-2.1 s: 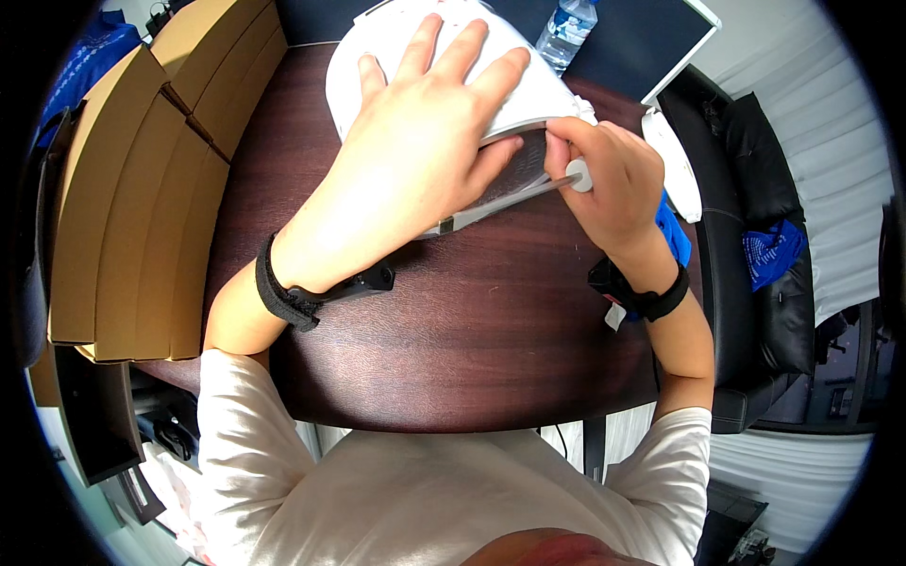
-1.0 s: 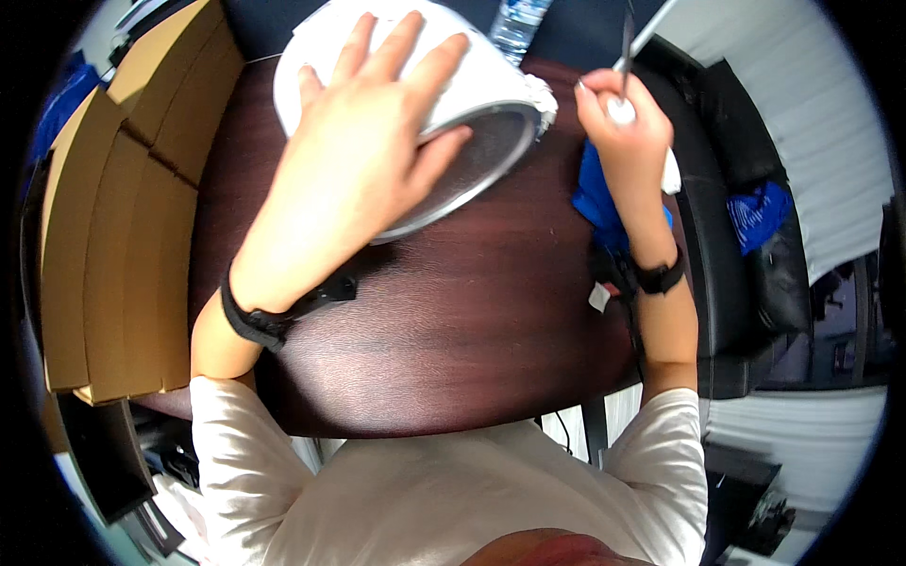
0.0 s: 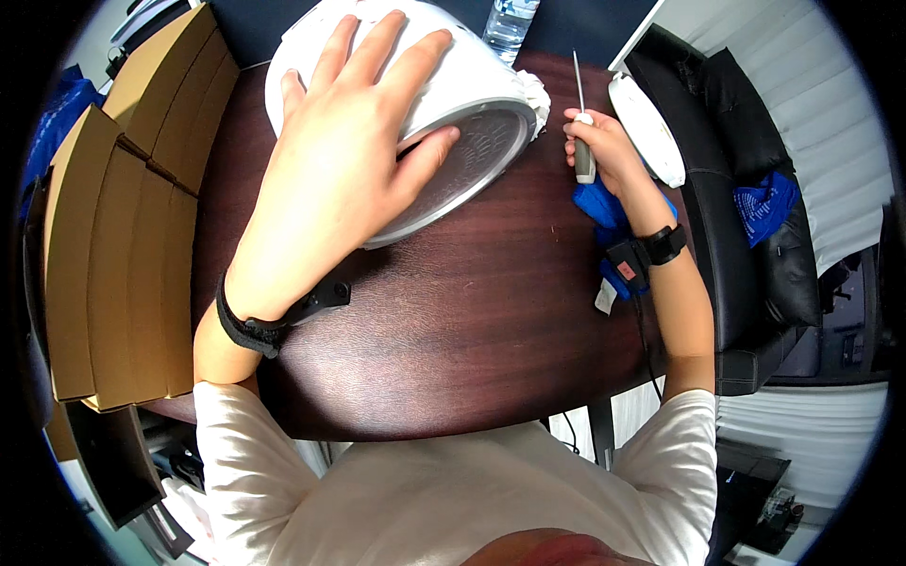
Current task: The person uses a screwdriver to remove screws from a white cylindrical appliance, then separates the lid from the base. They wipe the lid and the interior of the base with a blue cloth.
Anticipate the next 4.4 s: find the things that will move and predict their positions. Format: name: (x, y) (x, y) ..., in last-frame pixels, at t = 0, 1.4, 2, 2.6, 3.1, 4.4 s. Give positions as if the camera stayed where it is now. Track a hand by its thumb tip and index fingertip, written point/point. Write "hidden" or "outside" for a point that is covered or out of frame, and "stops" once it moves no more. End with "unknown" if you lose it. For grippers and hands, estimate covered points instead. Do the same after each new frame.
white cylindrical appliance: (403, 110) (424, 91) (433, 91) (377, 111) (374, 111) (357, 107)
gray-handled screwdriver: (583, 122) (543, 256) (649, 168) (551, 143) (568, 188) (530, 257)
left hand: (429, 123)/(441, 31) (411, 132)/(449, 21) (439, 120)/(468, 30) (401, 131)/(438, 42) (403, 124)/(442, 37) (406, 117)/(430, 36)
right hand: (565, 121)/(561, 118) (543, 290)/(518, 245) (632, 178)/(623, 145) (544, 150)/(528, 128) (555, 209)/(539, 172) (548, 277)/(500, 258)

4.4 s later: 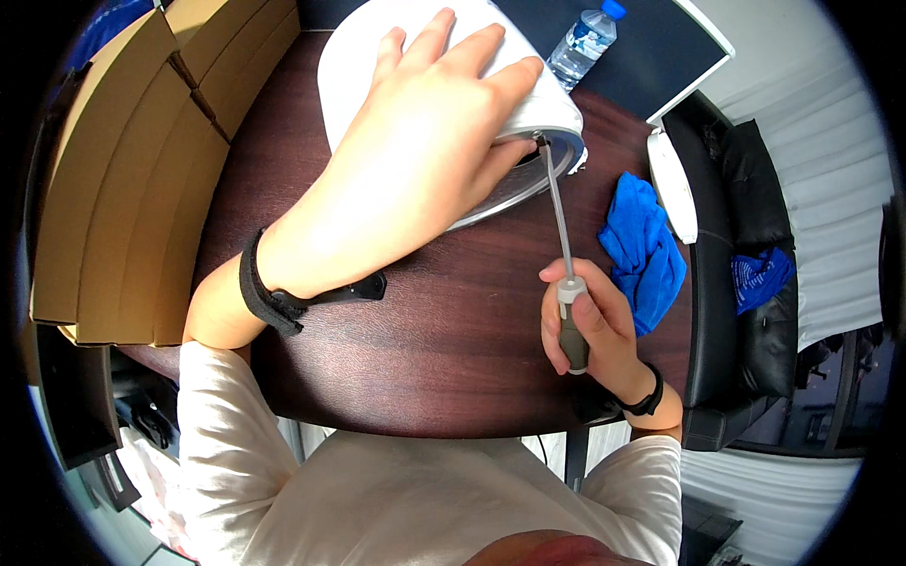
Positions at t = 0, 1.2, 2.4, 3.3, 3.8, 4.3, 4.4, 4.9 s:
gray-handled screwdriver: (569, 277) (581, 283) (584, 283) (605, 281) (610, 287) (613, 288) (616, 287) (623, 259)
right hand: (584, 298)/(540, 274) (612, 287)/(545, 283) (615, 289)/(546, 284) (636, 273)/(567, 281) (638, 278)/(572, 288) (643, 279)/(575, 291) (647, 275)/(575, 290) (623, 276)/(595, 266)

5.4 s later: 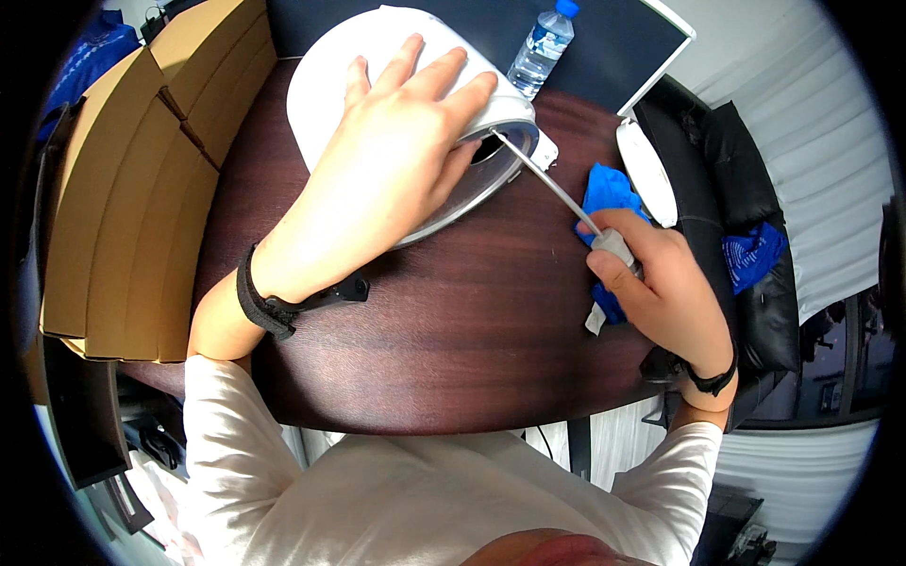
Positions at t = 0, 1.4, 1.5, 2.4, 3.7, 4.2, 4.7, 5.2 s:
gray-handled screwdriver: (599, 235) (586, 251) (566, 265) (564, 257) (581, 242) (580, 239) (595, 225) (599, 227)
right hand: (590, 257)/(588, 227) (613, 245)/(546, 272) (599, 247)/(529, 293) (593, 229)/(540, 292) (593, 231)/(552, 270) (573, 246)/(560, 270) (575, 249)/(601, 227) (587, 243)/(576, 239)

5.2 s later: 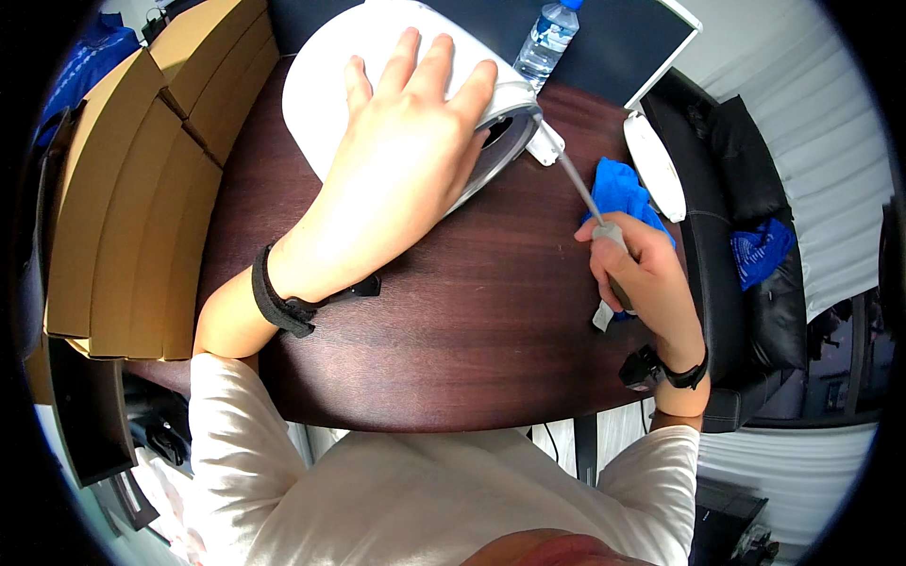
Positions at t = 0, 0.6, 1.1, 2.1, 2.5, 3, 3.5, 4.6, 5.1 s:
gray-handled screwdriver: (602, 224) (577, 251) (574, 251) (585, 244) (600, 233) (599, 232) (587, 236) stops
right hand: (590, 240)/(579, 235) (601, 226)/(552, 294) (597, 227)/(558, 300) (602, 220)/(591, 288) (618, 205)/(594, 279) (581, 251)/(593, 247) (598, 234)/(570, 272) (597, 231)/(580, 270) (591, 238)/(581, 270)

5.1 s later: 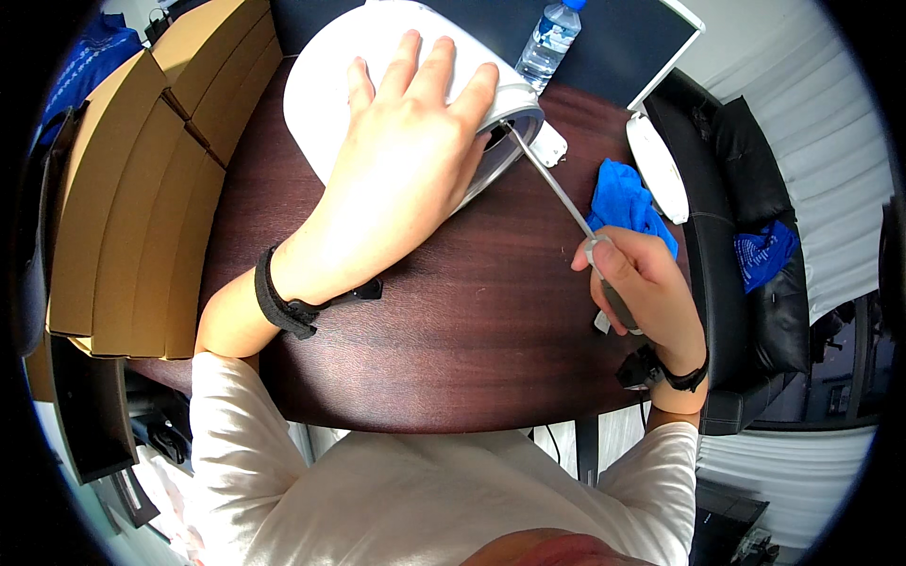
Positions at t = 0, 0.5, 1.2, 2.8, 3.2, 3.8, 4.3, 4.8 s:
gray-handled screwdriver: (590, 236) (592, 238) (610, 214) (614, 210) (612, 210) (609, 205) (626, 188) (622, 192)
small metal screw: (504, 123) (506, 122) (501, 110) stops
right hand: (591, 243)/(580, 275) (583, 249)/(583, 275) (590, 239)/(619, 212) (653, 283)/(663, 248) (648, 281)/(660, 236) (621, 262)/(648, 232) (681, 250)/(693, 210) (671, 251)/(703, 210)

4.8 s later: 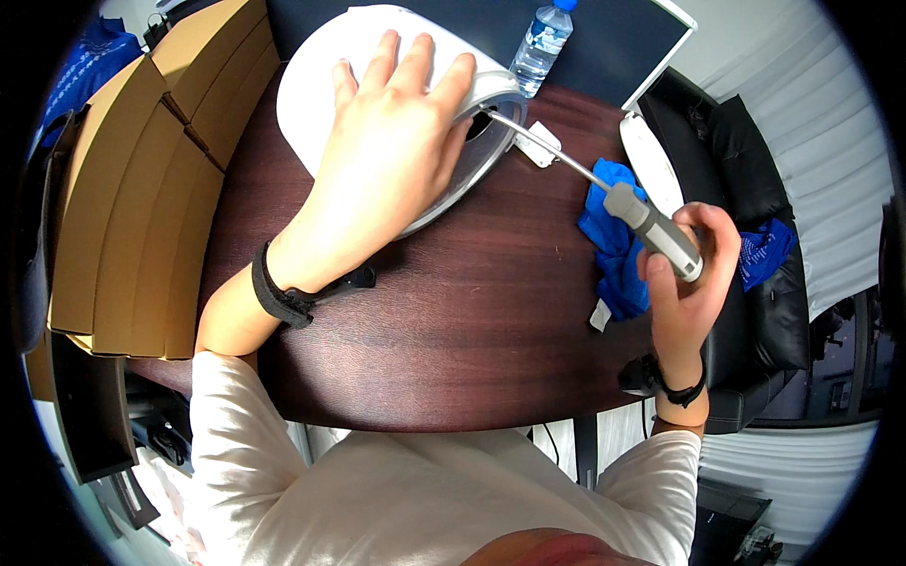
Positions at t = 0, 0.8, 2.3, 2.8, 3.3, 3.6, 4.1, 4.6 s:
gray-handled screwdriver: (610, 191) (611, 191) (612, 192) (597, 198) (596, 206) (604, 205) (591, 193) (561, 227)
small metal screw: (486, 109) (484, 110) (485, 104) (481, 103) (503, 108) (514, 111) (500, 184) (500, 184)
right hand: (660, 248)/(692, 207) (681, 254)/(693, 207) (660, 254)/(684, 217) (628, 262)/(651, 222) (622, 264)/(624, 223) (628, 260)/(629, 223) (612, 222)/(607, 199) (584, 256)/(578, 232)

